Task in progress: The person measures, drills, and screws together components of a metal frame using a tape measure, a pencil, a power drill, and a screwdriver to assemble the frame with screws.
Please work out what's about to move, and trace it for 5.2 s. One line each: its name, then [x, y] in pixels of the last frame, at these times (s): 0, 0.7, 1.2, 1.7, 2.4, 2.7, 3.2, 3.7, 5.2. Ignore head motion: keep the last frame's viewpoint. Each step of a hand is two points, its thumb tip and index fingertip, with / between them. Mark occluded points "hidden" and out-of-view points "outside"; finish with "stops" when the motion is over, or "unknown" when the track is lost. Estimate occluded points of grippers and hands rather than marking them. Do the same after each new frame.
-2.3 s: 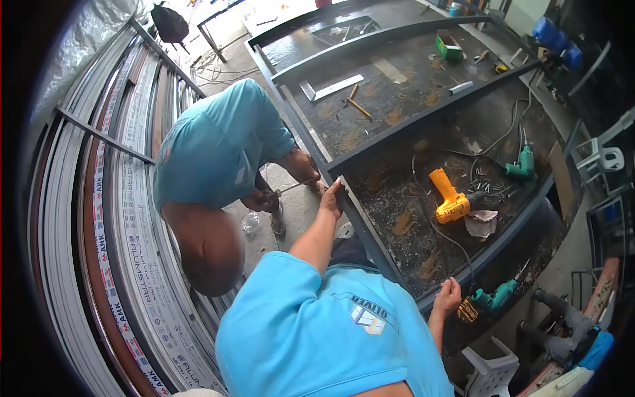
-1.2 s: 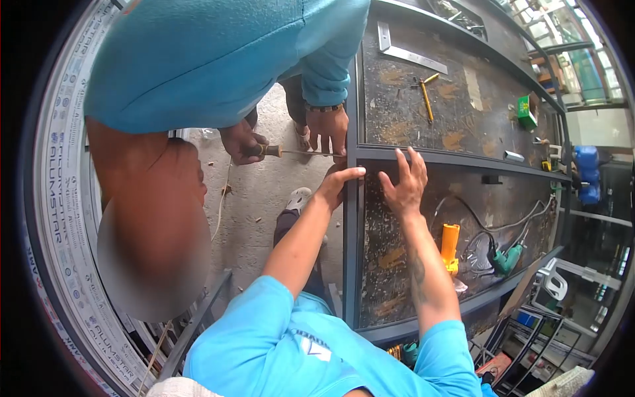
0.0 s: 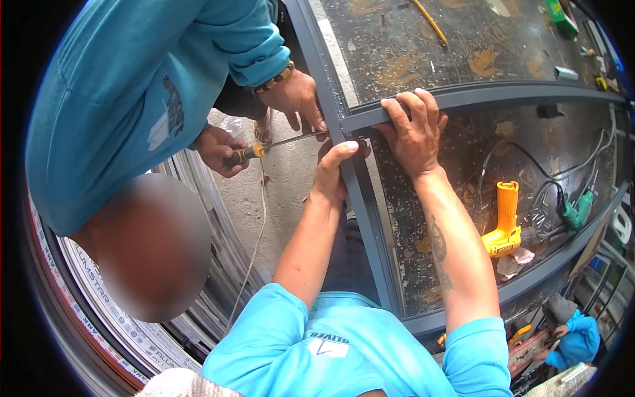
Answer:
left hand: [350, 142]/[357, 131] [351, 149]/[358, 129] [353, 153]/[361, 133] [354, 153]/[362, 136] [350, 152]/[353, 135] [348, 144]/[357, 141] [353, 152]/[359, 134] [353, 155]/[357, 148] [349, 151]/[358, 134]
right hand: [375, 124]/[384, 104] [371, 121]/[382, 101] [371, 121]/[385, 100] [372, 120]/[383, 101] [378, 117]/[376, 103] [401, 109]/[398, 91] [401, 109]/[397, 91] [374, 121]/[387, 104] [379, 126]/[400, 107]

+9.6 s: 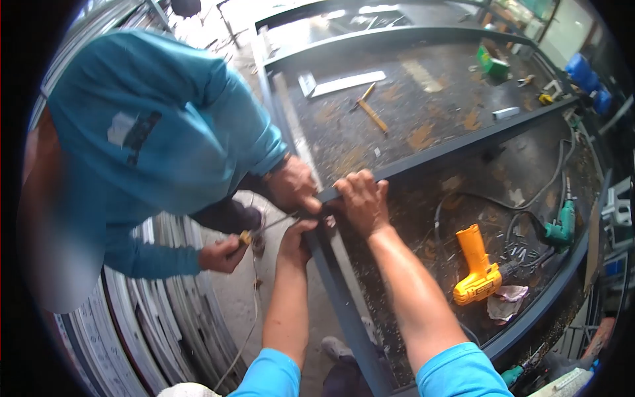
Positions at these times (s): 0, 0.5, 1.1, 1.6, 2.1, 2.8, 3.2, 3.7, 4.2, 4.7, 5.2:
left hand: [313, 223]/[321, 210] [313, 221]/[322, 211] [313, 220]/[323, 214] [315, 219]/[319, 213] [315, 222]/[320, 216] [310, 217]/[325, 215] [313, 212]/[321, 213] [364, 331]/[365, 319] outside/[398, 394] [321, 226]/[315, 204] [320, 218]/[316, 201]
right hand: [331, 202]/[341, 185] [333, 202]/[338, 184] [329, 202]/[337, 183] [333, 202]/[339, 185] [331, 201]/[339, 183] [356, 209]/[379, 188] outside outside outside outside outside

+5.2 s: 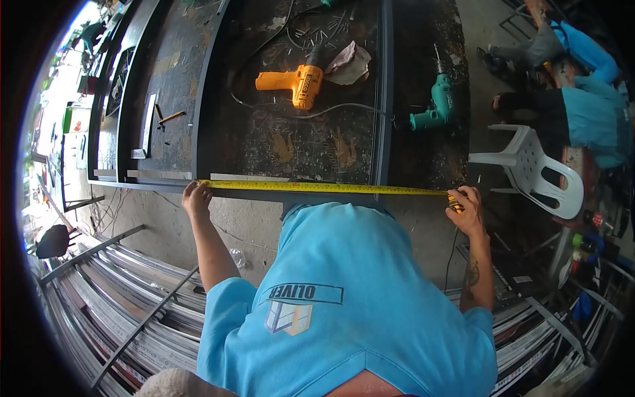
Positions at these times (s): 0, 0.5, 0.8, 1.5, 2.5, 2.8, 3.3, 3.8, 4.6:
yellow and black tape measure: [455, 202] [454, 213] [454, 214] [438, 203] hidden hidden hidden [286, 134] [286, 134]
long screwdriver with yellow and gray handle: outside outside outside outside outside outside outside [151, 27] [145, 248]
left hand: [204, 183]/[196, 181] [203, 182]/[197, 180] [203, 182]/[196, 180] [226, 170]/[216, 166] [149, 91]/[146, 85] [159, 81]/[153, 73] [158, 82]/[155, 75] [148, 84]/[151, 80] [153, 142]/[154, 137]
right hand: [451, 210]/[453, 193] [450, 219]/[453, 202] [449, 218]/[452, 202] [433, 215]/[434, 188] [218, 95]/[224, 81] outside outside outside [144, 255]/[167, 256]

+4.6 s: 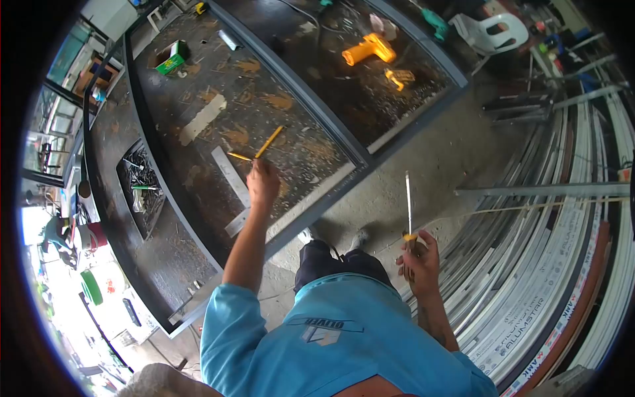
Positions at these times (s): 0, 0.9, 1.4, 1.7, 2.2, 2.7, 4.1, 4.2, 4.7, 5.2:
long screwdriver with yellow and gray handle: [410, 230] [405, 227] [385, 230] [389, 223] [407, 208] [407, 215] [419, 202] [420, 201] [413, 202] [412, 200]
small metal screw: hidden [382, 199] [375, 198] [369, 183] [387, 177] [386, 185] [398, 183] [397, 183] [375, 180] [375, 180]
left hand: [276, 167]/[271, 166] [383, 193]/[378, 189] [377, 195]/[372, 190] [380, 195]/[375, 192] [364, 160]/[360, 165] [376, 160]/[369, 168] [367, 161]/[365, 167] [365, 160]/[363, 166] [374, 165]/[368, 170] [367, 173]/[367, 172]
right hand: [399, 259]/[418, 231] [404, 243]/[402, 232] [388, 244]/[383, 237] [386, 239]/[387, 228] [398, 222]/[401, 211] [404, 231]/[406, 219] [416, 219]/[418, 205] [419, 220]/[420, 205] [419, 219]/[420, 209] [424, 216]/[419, 208]

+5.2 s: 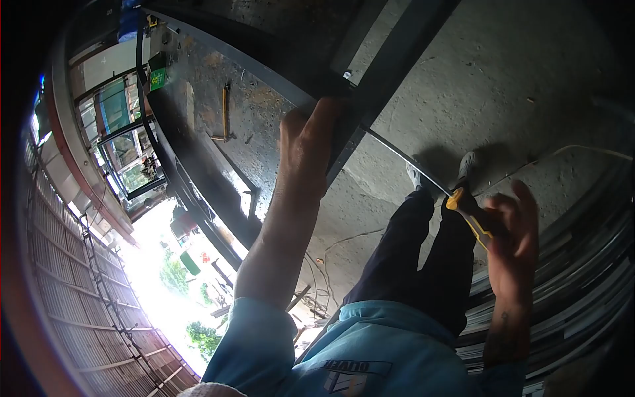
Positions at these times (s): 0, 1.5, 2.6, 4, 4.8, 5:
small metal screw: [362, 127] [366, 125] [404, 124] hidden hidden hidden
left hand: [339, 115]/[345, 111] [316, 95]/[334, 99] [314, 104]/[324, 104] [305, 97]/[301, 98] [313, 98]/[304, 96] [304, 117]/[300, 96]
right hand: [502, 228]/[504, 184] [494, 212]/[489, 185] [490, 230]/[502, 193] [476, 244]/[475, 218] [465, 244]/[473, 220] [467, 239]/[475, 214]

